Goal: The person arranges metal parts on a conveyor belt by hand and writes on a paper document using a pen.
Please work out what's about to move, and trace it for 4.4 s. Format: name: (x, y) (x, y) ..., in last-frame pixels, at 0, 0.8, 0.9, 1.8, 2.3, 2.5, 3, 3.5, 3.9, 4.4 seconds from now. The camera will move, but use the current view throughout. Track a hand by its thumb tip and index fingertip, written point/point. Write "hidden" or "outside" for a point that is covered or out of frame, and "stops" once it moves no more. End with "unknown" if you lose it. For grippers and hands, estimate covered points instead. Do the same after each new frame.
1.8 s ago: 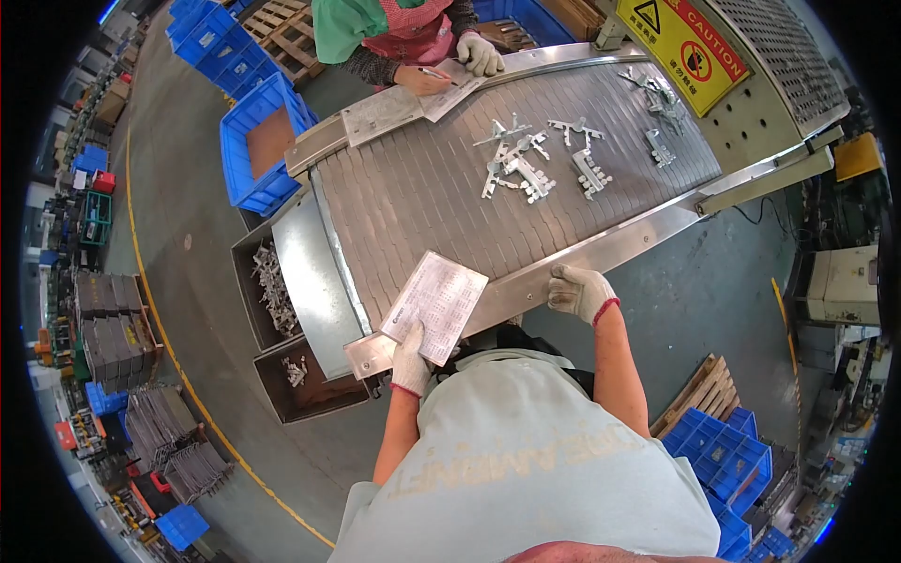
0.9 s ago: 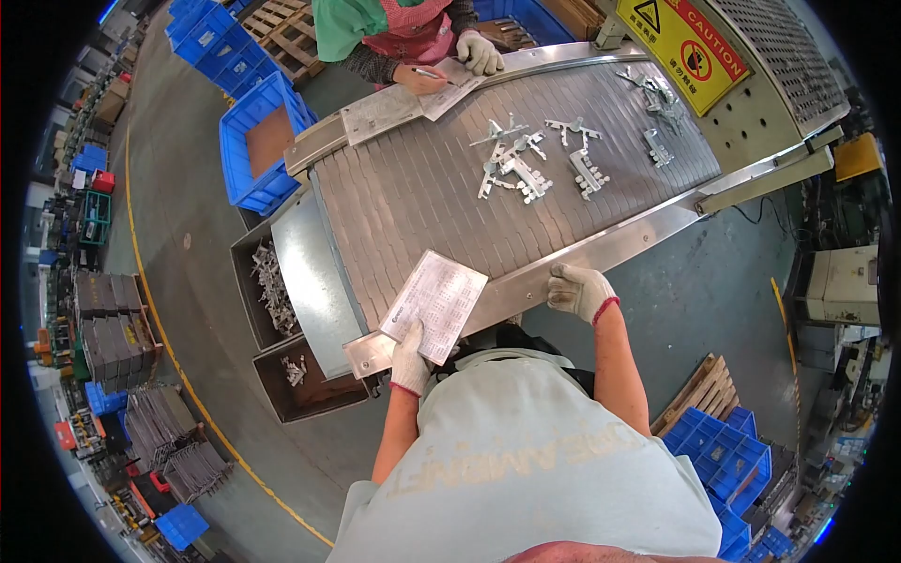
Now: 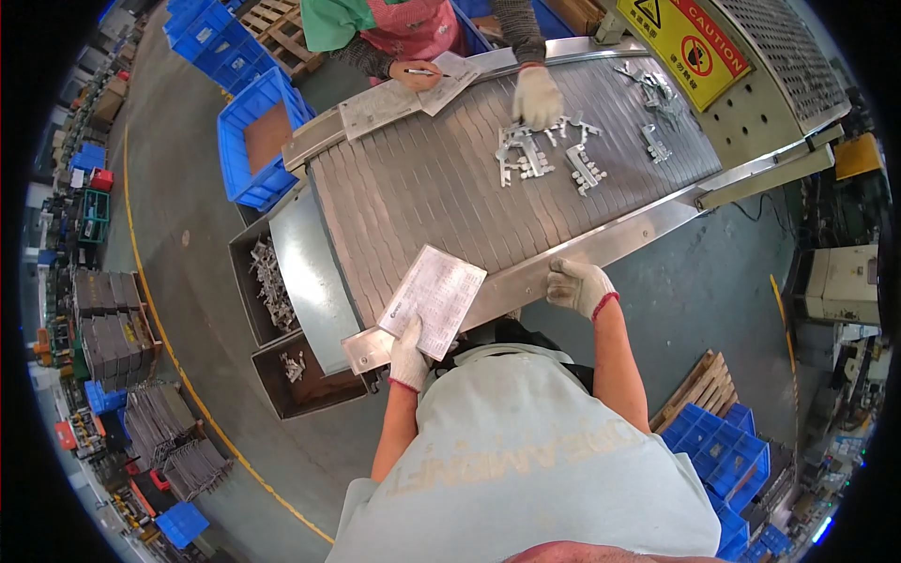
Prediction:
silver metal casting with tabs: (584, 167) (584, 167) (584, 167) (582, 165) (577, 165) (572, 171) (573, 173) (575, 176) (583, 173) (580, 194)
left hand: (415, 316)/(423, 305) (403, 321)/(412, 312) stops
right hand: (562, 261)/(555, 268) (492, 254)/(488, 236) (482, 238)/(477, 218) (596, 183)/(585, 156) (584, 180)/(589, 169) (582, 178)/(585, 173) (589, 176)/(590, 173) (591, 180)/(593, 178) (597, 177)/(599, 173) (593, 194)/(595, 188)

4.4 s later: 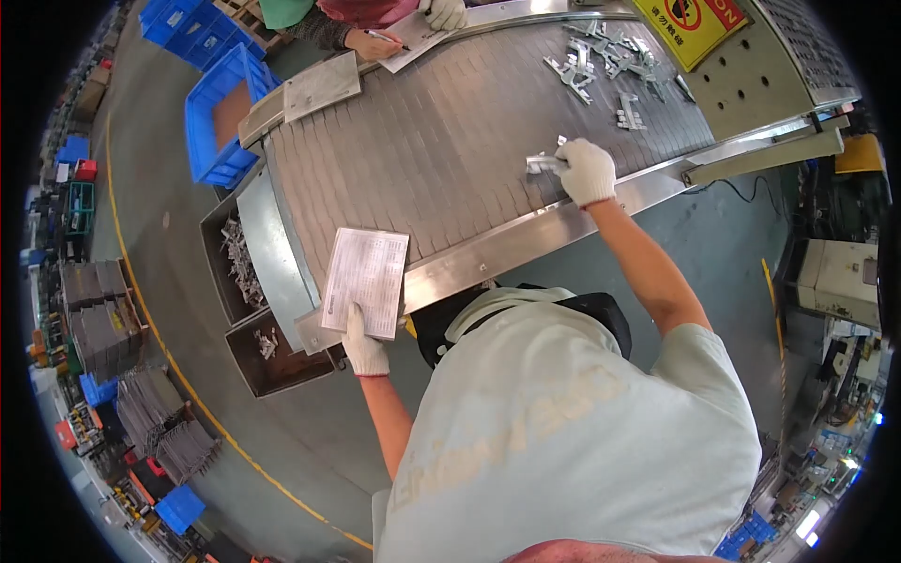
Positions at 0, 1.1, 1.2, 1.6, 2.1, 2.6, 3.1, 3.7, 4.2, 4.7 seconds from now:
stack of printed paper forms: (365, 283) (365, 282) (366, 283) (365, 282) (365, 282) (366, 282) (366, 279) (344, 274) stops
silver metal casting with tabs: (545, 163) (564, 146) (562, 145) (561, 154) (563, 119) (560, 156) (553, 154) (552, 137) (528, 137) (528, 137)
silver metal casting with tabs: (629, 113) (629, 113) (629, 113) (629, 113) (629, 113) (629, 113) (629, 113) (629, 113) (607, 107) (600, 108)
right hand: (558, 163)/(562, 156) (584, 149)/(585, 154) (581, 143)/(585, 151) (576, 128)/(580, 134) (560, 113)/(560, 104) (575, 169)/(577, 165) (565, 174)/(569, 174) (572, 128)/(552, 137) (599, 116)/(625, 118) (594, 120)/(607, 119)

